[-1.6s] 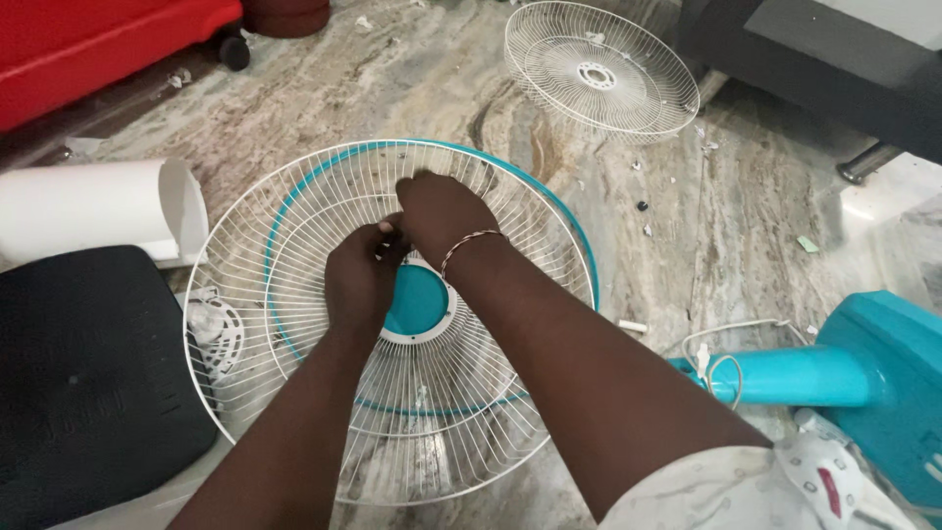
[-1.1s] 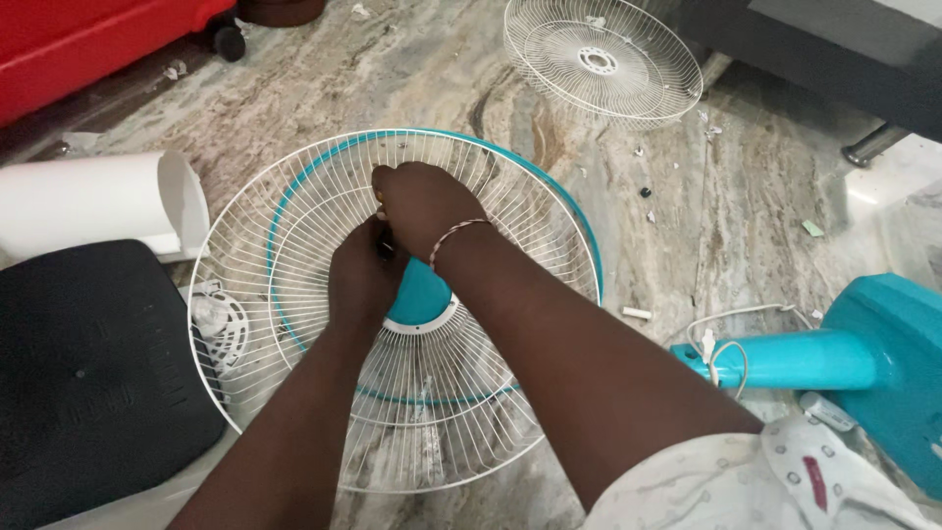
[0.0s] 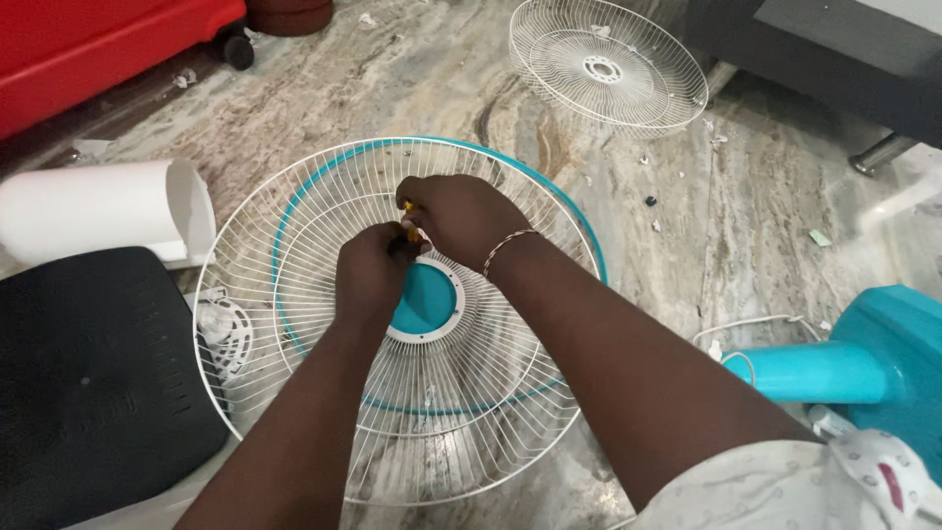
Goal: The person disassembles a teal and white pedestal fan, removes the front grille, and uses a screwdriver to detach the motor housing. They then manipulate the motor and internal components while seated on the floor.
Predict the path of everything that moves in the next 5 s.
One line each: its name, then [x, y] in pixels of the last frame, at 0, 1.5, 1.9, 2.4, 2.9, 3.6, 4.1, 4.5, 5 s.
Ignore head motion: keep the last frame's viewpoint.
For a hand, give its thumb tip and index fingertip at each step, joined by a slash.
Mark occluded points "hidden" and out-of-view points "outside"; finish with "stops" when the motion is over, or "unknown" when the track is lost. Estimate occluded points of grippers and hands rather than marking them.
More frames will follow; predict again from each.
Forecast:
white wire front grille with teal hub: [412, 306] [411, 303] [409, 306] [411, 305] [413, 307] [411, 306] [412, 306] [411, 306] [402, 344]
yellow-handled screwdriver: [411, 224] hidden hidden hidden hidden hidden hidden hidden [450, 304]
left hand: [412, 245]/[409, 234] [412, 244]/[408, 240] [418, 247]/[411, 245] [417, 248]/[411, 246] [411, 248]/[412, 245] [413, 248]/[413, 243] [416, 245]/[413, 248] [409, 258]/[410, 255] [278, 313]/[276, 290]
right hand: [407, 215]/[404, 206] [408, 233]/[428, 221] [413, 233]/[434, 221] [412, 234]/[431, 222] [418, 224]/[428, 216] [412, 253]/[429, 224] [414, 250]/[424, 225] [399, 247]/[415, 227] [456, 305]/[448, 301]

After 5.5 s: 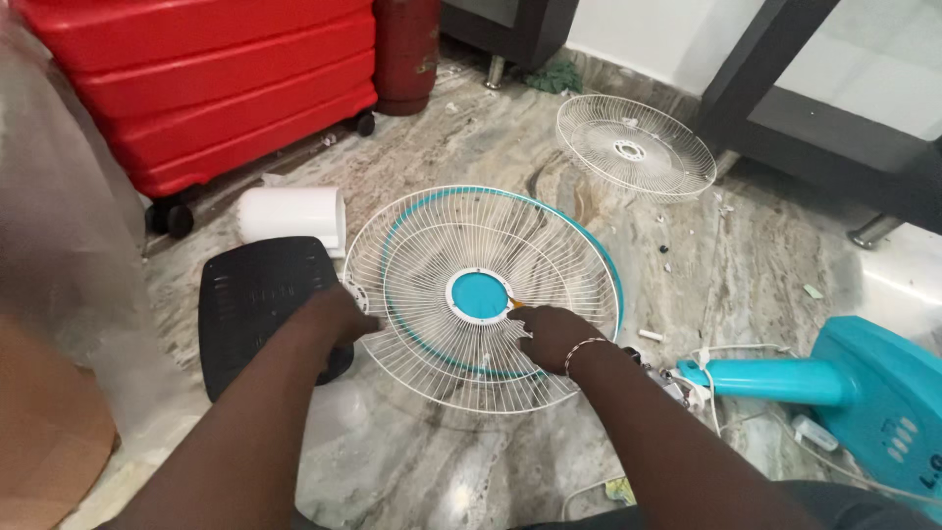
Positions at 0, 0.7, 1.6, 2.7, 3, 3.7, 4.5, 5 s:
white wire front grille with teal hub: [478, 297] [486, 261] [502, 224] stops
yellow-handled screwdriver: [514, 302] [489, 289] [580, 275] [677, 308] [631, 305] [601, 304] [575, 316] [568, 297]
teal fan stand with motor: [810, 383] [810, 383] [810, 383] [770, 361] [723, 344] [723, 347] [718, 316] [676, 304]
left hand: [385, 328]/[352, 316] [431, 287]/[413, 262] [518, 344]/[526, 318] [614, 438]/[593, 340] [562, 422]/[546, 332] [547, 435]/[534, 325] [553, 395]/[527, 332] [512, 308]/[480, 334]
right hand: [522, 344]/[512, 315] [497, 337]/[481, 297] [589, 327]/[573, 286] [652, 343]/[662, 308] [620, 347]/[618, 307] [618, 355]/[594, 317] [600, 366]/[576, 333] [588, 355]/[562, 315]

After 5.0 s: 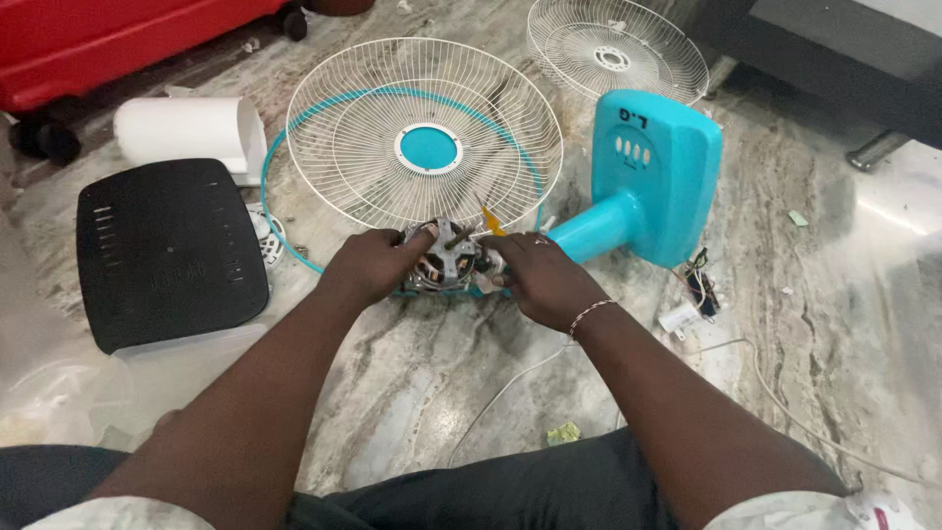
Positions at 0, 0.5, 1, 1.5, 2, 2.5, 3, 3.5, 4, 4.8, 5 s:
yellow-handled screwdriver: [490, 221] [474, 195] [473, 203] [472, 211] [468, 202] [489, 189] [509, 177] [531, 189] [525, 202] [484, 142] [391, 142]
teal fan stand with motor: [603, 225] [585, 212] [584, 206] [572, 197] [564, 184] [563, 174] [571, 184] [588, 216] [583, 231] [568, 219] [554, 215]
left hand: [430, 234]/[402, 264] [418, 220]/[404, 199] [446, 255]/[401, 209] [437, 265]/[387, 217] [431, 259]/[371, 215] [427, 260]/[367, 212] [418, 252]/[355, 212] [411, 249]/[353, 211] [389, 240]/[360, 198] [390, 182]/[370, 194] [379, 187]/[361, 184]
right hand: [512, 282]/[484, 240] [475, 249]/[463, 218] [470, 271]/[462, 223] [474, 282]/[465, 215] [480, 281]/[461, 214] [511, 273]/[489, 213] [518, 260]/[513, 203] [511, 264]/[527, 210] [512, 272]/[523, 224] [456, 199]/[472, 156] [376, 205]/[382, 158]

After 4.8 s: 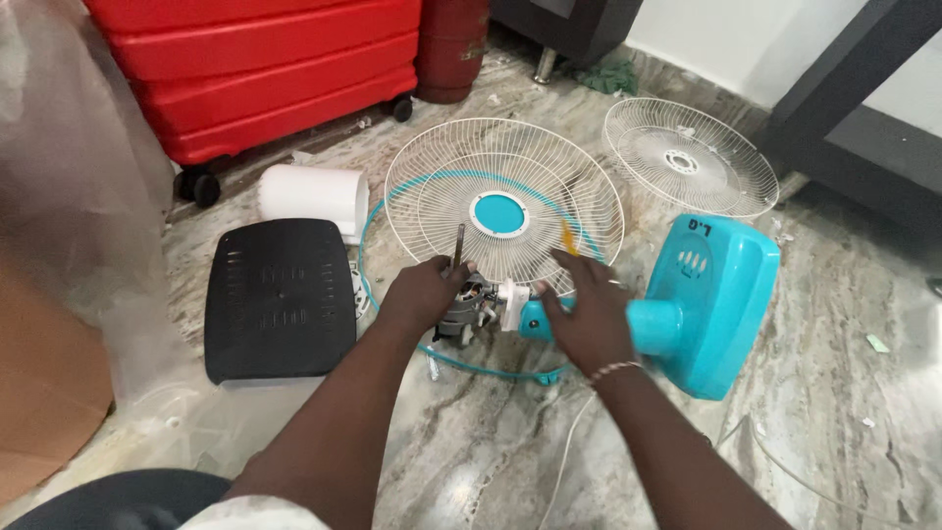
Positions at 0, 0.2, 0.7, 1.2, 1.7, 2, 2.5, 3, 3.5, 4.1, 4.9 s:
yellow-handled screwdriver: [568, 238] [483, 229] [482, 247] [483, 249] [485, 248] [486, 250] [488, 253] [489, 253] hidden hidden [542, 250]
white round vented motor cover: [361, 291] [361, 291] [361, 291] [361, 291] [361, 291] [361, 291] [331, 278] [336, 260] [459, 219] [491, 247] [475, 285]
black plastic base plate: [281, 297] [281, 297] [281, 297] [281, 297] [217, 294] [202, 310] stops
left hand: [473, 262]/[451, 268] [463, 265]/[445, 258] [454, 269]/[428, 263] [357, 305]/[372, 299] [317, 294]/[315, 278] [322, 288]/[316, 268] [328, 288]/[311, 274] [344, 266]/[326, 247] [458, 235]/[441, 203] [491, 262]/[499, 223] [500, 266]/[497, 247]
right hand: [536, 287]/[555, 249] [461, 284]/[472, 241] [459, 320]/[477, 258] [461, 325]/[478, 262] [462, 327]/[481, 264] [467, 328]/[482, 266] [463, 333]/[483, 267] [464, 329]/[485, 265] [464, 334]/[490, 268] [483, 337]/[502, 280] [524, 299]/[533, 234]

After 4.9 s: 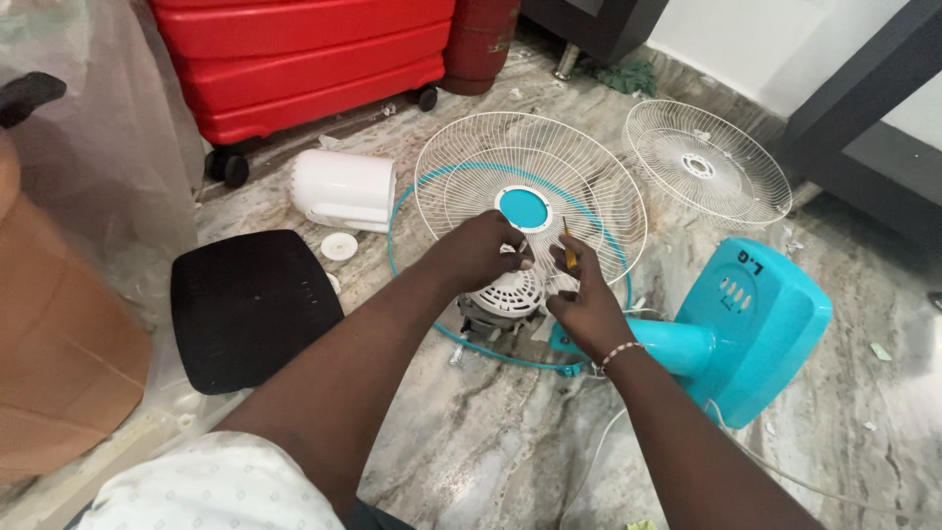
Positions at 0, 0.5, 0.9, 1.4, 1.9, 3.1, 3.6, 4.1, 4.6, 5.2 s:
yellow-handled screwdriver: [570, 255] [561, 269] [534, 250] [541, 256] [525, 230] [507, 245] [507, 248] [507, 252] [513, 244] [512, 242]
left hand: [529, 268]/[525, 250] [530, 266]/[523, 256] [517, 273]/[520, 253] [490, 262]/[487, 250] [492, 277]/[488, 255] [410, 292]/[412, 294] [409, 288]/[410, 288] [466, 255]/[471, 260] [472, 253]/[482, 265] [472, 257]/[483, 264]
right hand: [550, 301]/[561, 239] [544, 289]/[551, 263] [495, 313]/[530, 235] [503, 295]/[534, 250] [502, 277]/[519, 252] [504, 277]/[510, 265] [506, 278]/[511, 272] [490, 319]/[509, 268] [483, 331]/[509, 267] [485, 330]/[500, 256]

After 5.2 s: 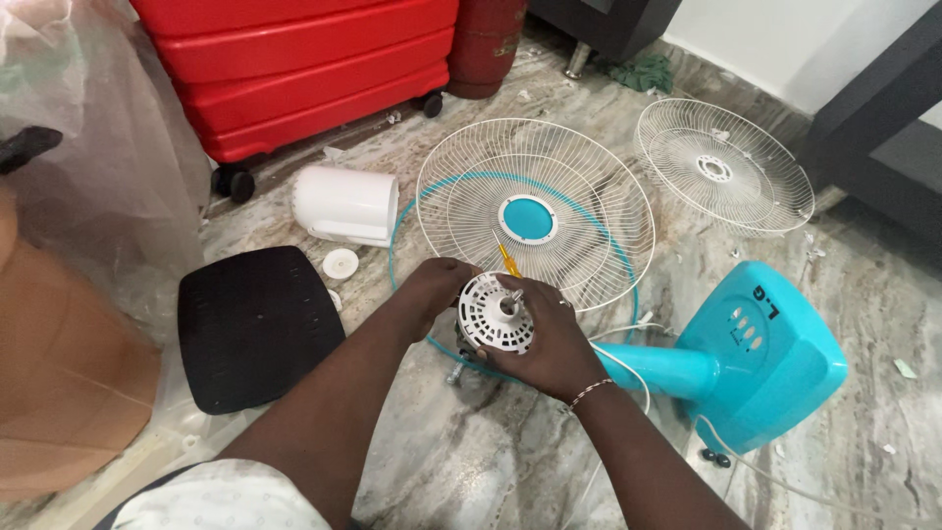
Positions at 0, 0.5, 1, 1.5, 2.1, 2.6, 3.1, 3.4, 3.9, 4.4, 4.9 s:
yellow-handled screwdriver: [509, 264] [510, 258] [508, 261] [518, 256] [531, 253] [527, 253] [524, 255] stops
left hand: [473, 272]/[485, 278] [469, 273]/[481, 280] [473, 271]/[482, 279] [482, 258]/[486, 259] [492, 272]/[493, 271] [485, 265]/[489, 266] [475, 271]/[488, 271] [476, 264]/[490, 264] [463, 261]/[475, 258] stops
right hand: [482, 354]/[498, 277] [479, 355]/[500, 276] [473, 358]/[500, 280] [476, 358]/[509, 271] stops

